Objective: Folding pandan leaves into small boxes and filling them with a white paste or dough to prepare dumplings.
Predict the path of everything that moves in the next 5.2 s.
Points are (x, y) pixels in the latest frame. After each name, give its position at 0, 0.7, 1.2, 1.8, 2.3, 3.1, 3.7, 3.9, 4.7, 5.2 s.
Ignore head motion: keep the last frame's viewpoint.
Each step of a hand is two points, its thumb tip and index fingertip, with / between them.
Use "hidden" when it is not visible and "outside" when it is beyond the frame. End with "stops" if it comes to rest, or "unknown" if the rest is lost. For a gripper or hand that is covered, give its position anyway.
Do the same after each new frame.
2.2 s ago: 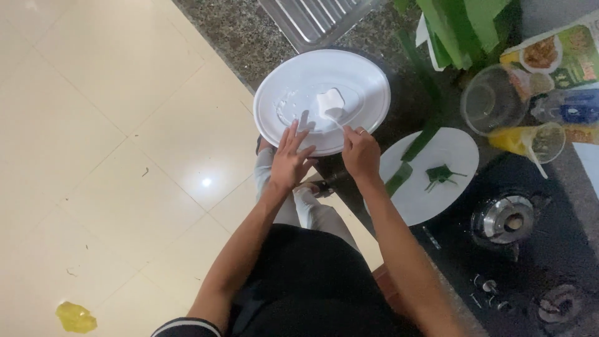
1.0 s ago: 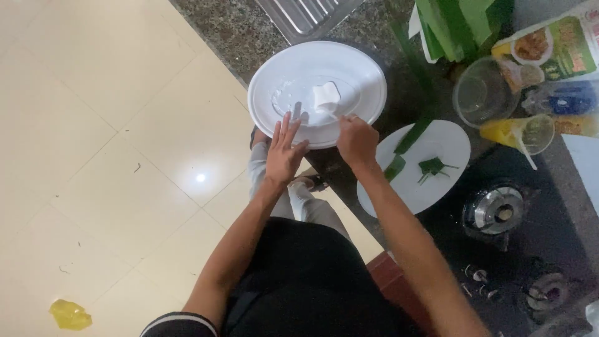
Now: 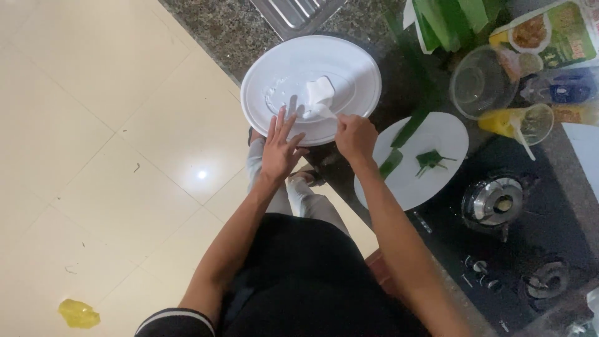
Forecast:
white plastic spoon: (328, 112) (318, 119) (376, 158) (397, 179) (414, 187) (392, 176) (386, 170) (402, 181) (400, 178) (399, 174)
left hand: (307, 149)/(305, 135) (309, 148)/(306, 123) (335, 164)/(336, 150) (378, 174)/(385, 160) (384, 178)/(391, 171) (382, 175)/(399, 157) (380, 175)/(398, 156) (380, 173)/(399, 155) (378, 176)/(398, 156) (379, 169)/(396, 156)
right hand: (341, 120)/(338, 117) (328, 121)/(326, 118) (382, 171)/(382, 167) (401, 190)/(400, 186) (412, 193)/(414, 189) (395, 181)/(390, 189) (389, 177)/(386, 184) (405, 180)/(392, 186) (402, 183)/(401, 186) (401, 180)/(393, 186)

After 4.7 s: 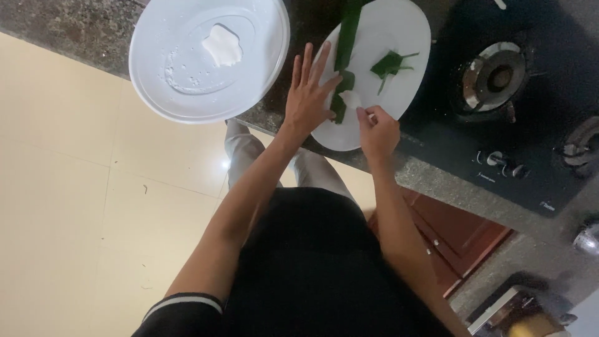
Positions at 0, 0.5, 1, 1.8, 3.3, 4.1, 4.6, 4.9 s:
white plastic spoon: (355, 103) (353, 99) (347, 97) (354, 104) (350, 99) (344, 98) stops
left hand: (333, 110)/(342, 79) (331, 103)/(340, 80) (331, 96)/(339, 80) (334, 105)/(339, 80) (331, 103)/(338, 80) (327, 90)/(338, 80) (333, 105)/(338, 79) (327, 84)/(337, 78)
right hand: (358, 108)/(361, 112) (357, 105)/(353, 114) (344, 96)/(349, 113) (352, 103)/(362, 117) (346, 97)/(352, 115) (342, 94)/(348, 114) stops

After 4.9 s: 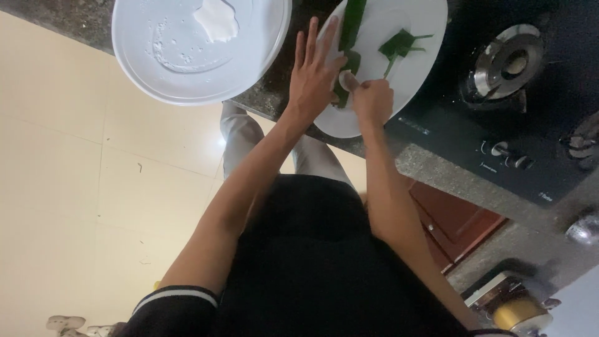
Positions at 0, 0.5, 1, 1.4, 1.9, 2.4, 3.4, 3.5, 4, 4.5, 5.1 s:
white plastic spoon: (348, 81) (349, 82) (352, 84) (355, 88) (367, 92) (394, 95) (403, 102) stops
white plastic spoon: hidden hidden hidden hidden hidden outside outside outside outside (369, 99) (368, 92)
left hand: (333, 66)/(343, 59) (330, 64)/(350, 58) (346, 70)/(349, 74) (340, 70)/(351, 71) (338, 68)/(351, 72) (342, 69)/(335, 64) (341, 92)/(344, 73) (340, 91)/(341, 71) (336, 90)/(335, 71) (344, 91)/(355, 65) (345, 88)/(354, 60)
right hand: (346, 77)/(353, 97) (349, 77)/(351, 98) (348, 75)/(353, 103) (356, 89)/(354, 99) (360, 91)/(358, 106) (376, 109)/(384, 101) outside outside (554, 44)/(544, 31) (394, 119)/(387, 115) (388, 103)/(382, 103)

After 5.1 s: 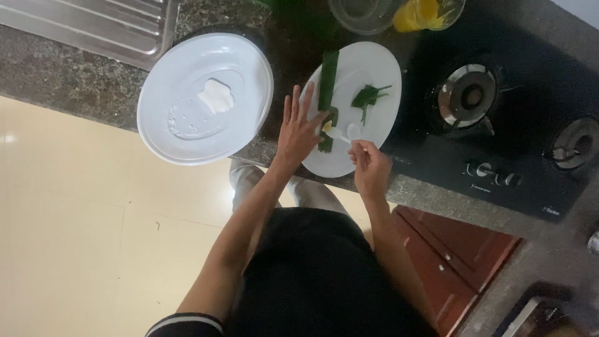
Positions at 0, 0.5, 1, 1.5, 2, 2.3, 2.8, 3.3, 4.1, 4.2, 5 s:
white plastic spoon: (342, 137) (347, 136) (405, 123) (438, 25) stops
short green leaf piece: (328, 130) (328, 130) (328, 130) (328, 130) (326, 130) (327, 130) (332, 125) (352, 139) (338, 171) (325, 173) (302, 171)
left hand: (324, 135)/(328, 113) (323, 136)/(328, 114) (323, 136)/(328, 112) (321, 137)/(331, 107) (323, 122)/(325, 110) (323, 114)/(322, 110) (320, 126)/(314, 118) (312, 117)/(338, 137) (339, 160)/(345, 172) (332, 157)/(339, 166) (310, 170)/(321, 171)
right hand: (356, 144)/(353, 144) (370, 148)/(365, 147) (435, 144)/(426, 142) (457, 61)/(461, 53) (322, 147)/(330, 146) (320, 148)/(330, 155) (330, 147)/(329, 148) (362, 153)/(368, 159) (355, 169)/(358, 167) (339, 175)/(341, 174) (319, 181)/(326, 170)

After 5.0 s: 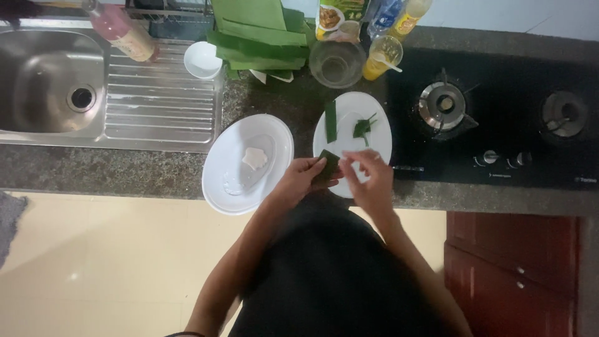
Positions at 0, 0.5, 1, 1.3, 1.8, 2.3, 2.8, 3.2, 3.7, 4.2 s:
short green leaf piece: (326, 166) (325, 182) (323, 176) (318, 175) (314, 175) (318, 180) (314, 164) (317, 165) (321, 175) (327, 173)
left hand: (330, 161)/(339, 164) (331, 174)/(337, 185) (326, 174)/(332, 185) (323, 172)/(329, 185) (333, 178)/(328, 196) (333, 182)/(323, 200) (312, 158)/(318, 176) (317, 161)/(328, 170) (318, 176)/(326, 173) (325, 179)/(333, 184)
right hand: (338, 165)/(341, 158) (327, 164)/(327, 169) (330, 162)/(330, 168) (327, 164)/(327, 172) (326, 164)/(327, 173) (326, 165)/(325, 170) (314, 199)/(314, 177) (322, 185)/(318, 183) (324, 183)/(327, 181) (327, 175)/(334, 178)

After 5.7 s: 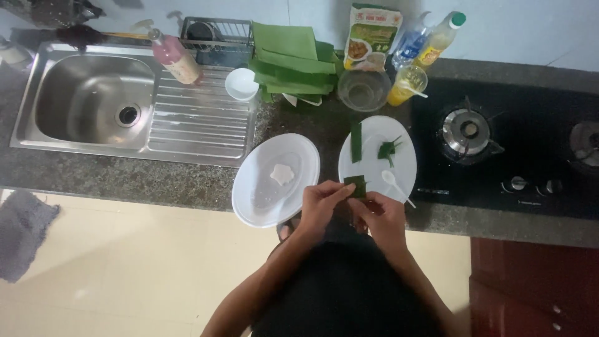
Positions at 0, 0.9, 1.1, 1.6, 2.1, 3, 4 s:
short green leaf piece: (355, 186) (357, 190) (356, 192) (355, 187) (338, 196) (292, 196) (335, 154)
long green leaf strip: (301, 111) (301, 111) (301, 111) (301, 111) (304, 112) (306, 112) (361, 161)
left hand: (353, 186)/(356, 190) (357, 189)/(358, 201) (355, 186)/(358, 197) (361, 182)/(362, 184) (338, 192)/(335, 192) (287, 192)/(290, 196) (327, 147)/(340, 146)
right hand: (350, 197)/(351, 203) (353, 199)/(352, 205) (350, 201)/(352, 209) (361, 191)/(357, 199) (344, 196)/(345, 199) (321, 116)/(320, 115) (388, 198)/(392, 187)

